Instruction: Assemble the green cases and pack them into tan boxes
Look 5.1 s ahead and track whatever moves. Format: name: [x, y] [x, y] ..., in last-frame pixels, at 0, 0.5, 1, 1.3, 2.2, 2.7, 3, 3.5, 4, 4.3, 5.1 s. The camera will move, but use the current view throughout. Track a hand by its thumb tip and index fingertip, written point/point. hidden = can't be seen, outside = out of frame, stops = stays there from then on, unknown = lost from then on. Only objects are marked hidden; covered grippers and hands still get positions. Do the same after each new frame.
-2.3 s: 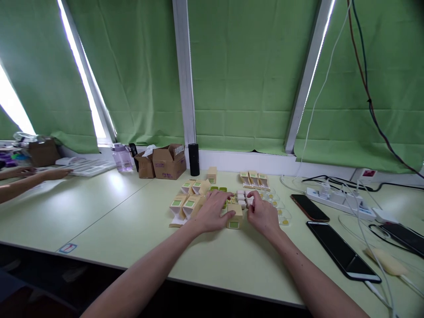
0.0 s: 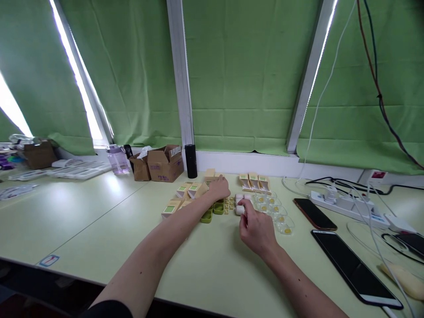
green case shell: [206, 216] [206, 216] [206, 216] [206, 216] [206, 216] [207, 218] [215, 215] [232, 208] [231, 208] [230, 206] [233, 209]
left hand: [226, 191]/[226, 182] [231, 185]/[227, 180] [230, 184]/[227, 180] [231, 184]/[227, 178] [204, 210]/[206, 211] [201, 219]/[202, 226] [215, 218]/[215, 226] [220, 207]/[230, 196] [223, 211]/[228, 201] [224, 209]/[225, 201] [224, 213]/[227, 215]
right hand: [245, 218]/[239, 205] [243, 220]/[237, 207] [243, 221]/[237, 209] [242, 222]/[236, 209] [237, 224]/[233, 223] [235, 225]/[232, 224] [230, 225]/[227, 209] [238, 215]/[241, 198] [237, 212]/[238, 201] [233, 216]/[234, 199] [234, 216]/[234, 204]

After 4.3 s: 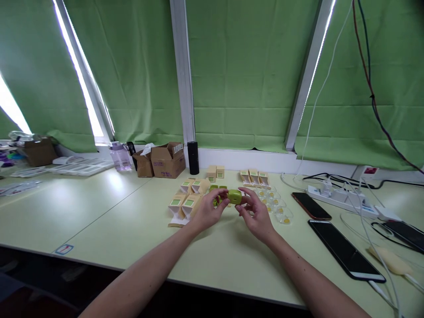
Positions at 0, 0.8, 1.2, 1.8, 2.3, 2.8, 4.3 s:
green case shell: [235, 196] [237, 199] [236, 202] [225, 191] [226, 192] [226, 191] [231, 199]
left hand: [228, 199]/[229, 193] [229, 203]/[231, 205] [231, 207]/[233, 197] [226, 199]/[224, 184] [227, 201]/[225, 185] [228, 200]/[224, 186] [231, 208]/[231, 194]
right hand: [238, 205]/[238, 190] [238, 204]/[238, 195] [237, 203]/[235, 198] [234, 213]/[228, 210] [231, 215]/[228, 214] [240, 209]/[233, 212] [238, 202]/[239, 199]

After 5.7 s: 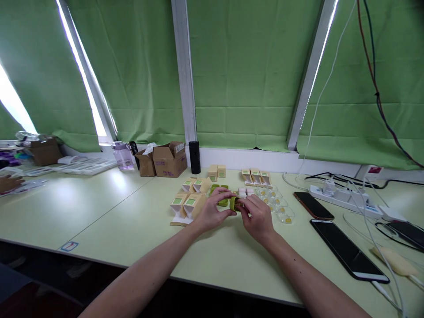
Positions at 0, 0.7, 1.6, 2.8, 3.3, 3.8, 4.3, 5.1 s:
left hand: [236, 212]/[237, 196] [236, 212]/[236, 197] [229, 200]/[231, 196] [229, 200]/[228, 204] [228, 200]/[227, 204] [227, 199]/[225, 203] [221, 194]/[221, 194] [233, 206]/[236, 194]
right hand: [240, 203]/[236, 206] [239, 205]/[235, 205] [241, 205]/[238, 191] [239, 207]/[236, 196] [239, 207]/[236, 195] [239, 206]/[237, 195] [242, 206]/[238, 193] [240, 208]/[233, 201]

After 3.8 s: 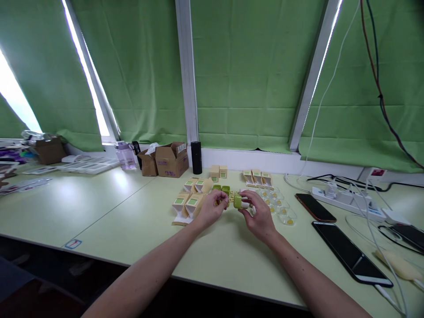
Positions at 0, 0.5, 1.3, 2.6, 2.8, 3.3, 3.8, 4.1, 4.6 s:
left hand: [229, 199]/[227, 203] [223, 194]/[223, 195] [234, 206]/[238, 194] [235, 206]/[236, 194] [235, 206]/[237, 194] [231, 203]/[237, 191] [236, 209]/[241, 194] [239, 210]/[242, 195] [233, 204]/[233, 190]
right hand: [241, 206]/[239, 196] [243, 207]/[240, 193] [242, 208]/[235, 201] [241, 207]/[231, 203] [242, 207]/[232, 202] [245, 200]/[241, 196] [246, 195]/[244, 204] [246, 196]/[244, 206] [253, 194]/[250, 196]

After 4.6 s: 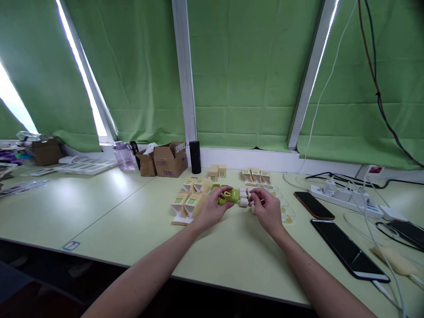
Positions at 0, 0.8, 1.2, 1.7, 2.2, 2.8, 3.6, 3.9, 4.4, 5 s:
green case shell: [233, 195] [227, 189] [226, 189] [228, 191] [227, 192] [231, 196] [233, 201] [233, 201] [233, 196] [233, 200]
white rounded insert: [253, 209] [254, 208] [244, 195] [245, 196] [245, 199] [242, 198] [240, 201] [240, 201] [238, 197] [236, 202]
left hand: [232, 203]/[232, 190] [229, 197]/[225, 183] [229, 198]/[225, 183] [230, 201]/[225, 185] [230, 202]/[225, 186] [233, 206]/[231, 190] [235, 210]/[235, 195] [236, 212]/[235, 196] [237, 204]/[236, 191] [234, 200]/[240, 202]
right hand: [251, 194]/[249, 195] [260, 209]/[255, 206] [247, 196]/[243, 195] [247, 199]/[247, 192] [242, 202]/[243, 193] [240, 199]/[240, 194] [238, 201]/[237, 202] [238, 200]/[237, 203] [238, 198]/[237, 205] [237, 207]/[233, 197]

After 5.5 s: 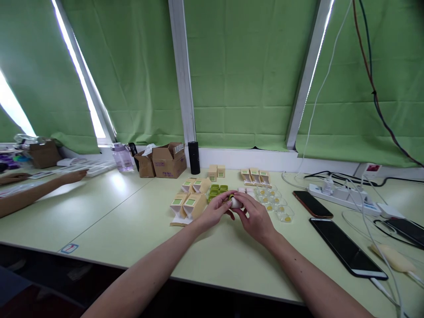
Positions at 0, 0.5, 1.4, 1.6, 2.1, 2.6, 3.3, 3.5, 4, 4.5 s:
white rounded insert: [235, 202] [234, 202] [235, 201] [233, 202] [232, 201] [232, 201] [239, 194] [239, 191] [239, 195] [234, 193]
left hand: [235, 202]/[239, 192] [235, 201]/[238, 192] [235, 201]/[237, 191] [239, 205]/[237, 192] [238, 203]/[237, 193] [238, 203]/[237, 192] [225, 194]/[226, 188] [227, 202]/[230, 189] [231, 207]/[238, 193] [232, 201]/[229, 190]
right hand: [237, 207]/[231, 196] [237, 206]/[230, 195] [238, 206]/[232, 194] [237, 207]/[231, 195] [237, 206]/[229, 194] [237, 207]/[230, 193] [237, 202]/[240, 193] [239, 198]/[241, 192] [240, 195]/[238, 198] [245, 194]/[238, 203]

